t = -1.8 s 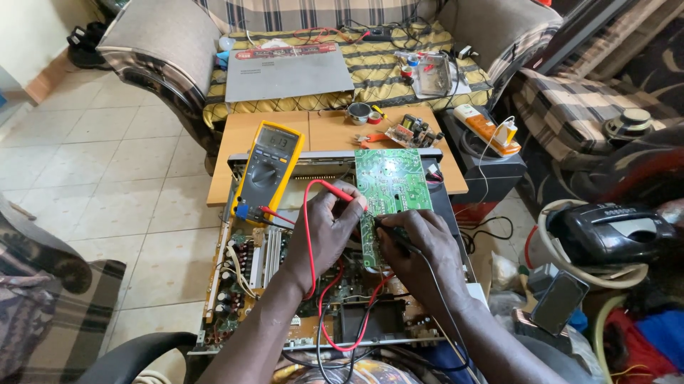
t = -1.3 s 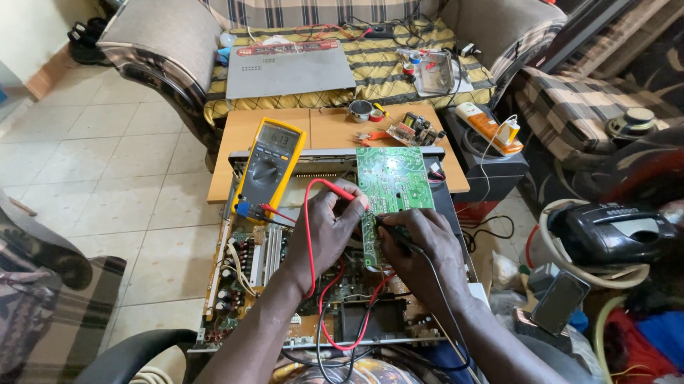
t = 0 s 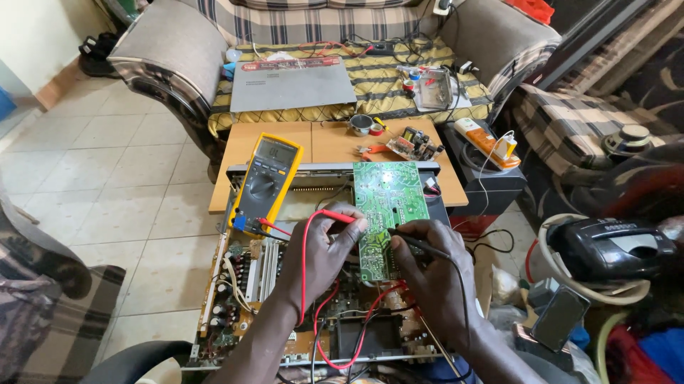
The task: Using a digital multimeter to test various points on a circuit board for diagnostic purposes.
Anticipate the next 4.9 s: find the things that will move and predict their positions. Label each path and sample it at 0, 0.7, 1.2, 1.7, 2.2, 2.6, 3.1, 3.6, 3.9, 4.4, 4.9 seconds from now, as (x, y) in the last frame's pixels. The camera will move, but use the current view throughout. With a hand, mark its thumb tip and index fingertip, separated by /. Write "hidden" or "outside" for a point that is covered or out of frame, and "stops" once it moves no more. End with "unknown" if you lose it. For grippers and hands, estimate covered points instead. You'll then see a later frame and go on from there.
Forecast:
red multimeter probe: (340, 217) (338, 229) (341, 230) (340, 231) (341, 232) (342, 232) (339, 218) (340, 210) (336, 218) stops
black multimeter probe: (415, 242) (420, 239) (418, 239) (418, 239) (419, 238) (420, 234) (415, 226) (408, 221) (405, 228) (408, 232) (410, 233)
left hand: (364, 223)/(364, 223) (362, 232)/(366, 230) (363, 234)/(368, 229) (364, 234)/(368, 233) (364, 235)/(367, 233) (365, 236)/(367, 233) (359, 222)/(360, 217) (360, 211)/(363, 204) (359, 219)/(361, 214) stops
right hand: (394, 244)/(401, 234) (399, 241)/(397, 240) (395, 242)/(395, 239) (396, 242)/(395, 241) (394, 243)/(395, 240) (397, 236)/(396, 233) (395, 228)/(392, 219) (388, 220)/(391, 210) (385, 226)/(387, 211) (391, 233)/(391, 224) (391, 233)/(390, 227)

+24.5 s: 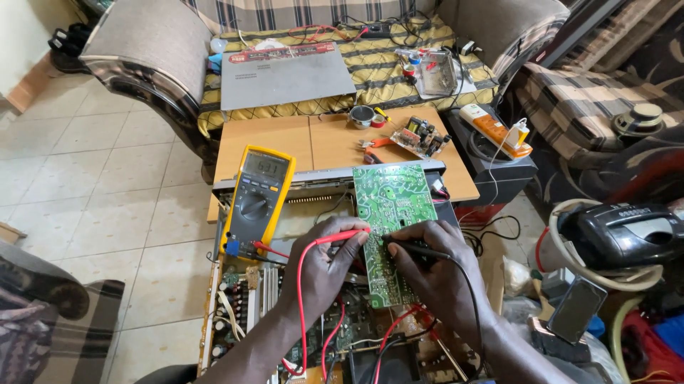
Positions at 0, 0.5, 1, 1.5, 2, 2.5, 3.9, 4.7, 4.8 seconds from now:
red multimeter probe: (342, 235) (341, 238) (345, 238) (345, 237) (345, 238) (345, 239) (326, 232) (322, 228) (315, 226)
black multimeter probe: (416, 249) (415, 249) (416, 249) (415, 249) (416, 250) (430, 248) (470, 249) (400, 268) (396, 275)
green circuit board: (398, 227) (398, 227) (398, 227) (398, 227) (398, 227) (398, 227) (395, 233) (352, 240) (345, 241)
left hand: (365, 237)/(368, 229) (366, 239)/(367, 228) (367, 240)/(370, 231) (366, 239)/(371, 229) (368, 239)/(371, 230) (368, 241)/(370, 229) (334, 233)/(344, 208) (359, 227)/(337, 205) (352, 224)/(330, 202)
right hand: (392, 250)/(394, 238) (393, 251)/(395, 239) (394, 252)/(394, 241) (394, 250)/(393, 241) (393, 251)/(393, 241) (406, 249)/(406, 241) (435, 241)/(445, 218) (370, 288)/(380, 298) (366, 292)/(374, 303)

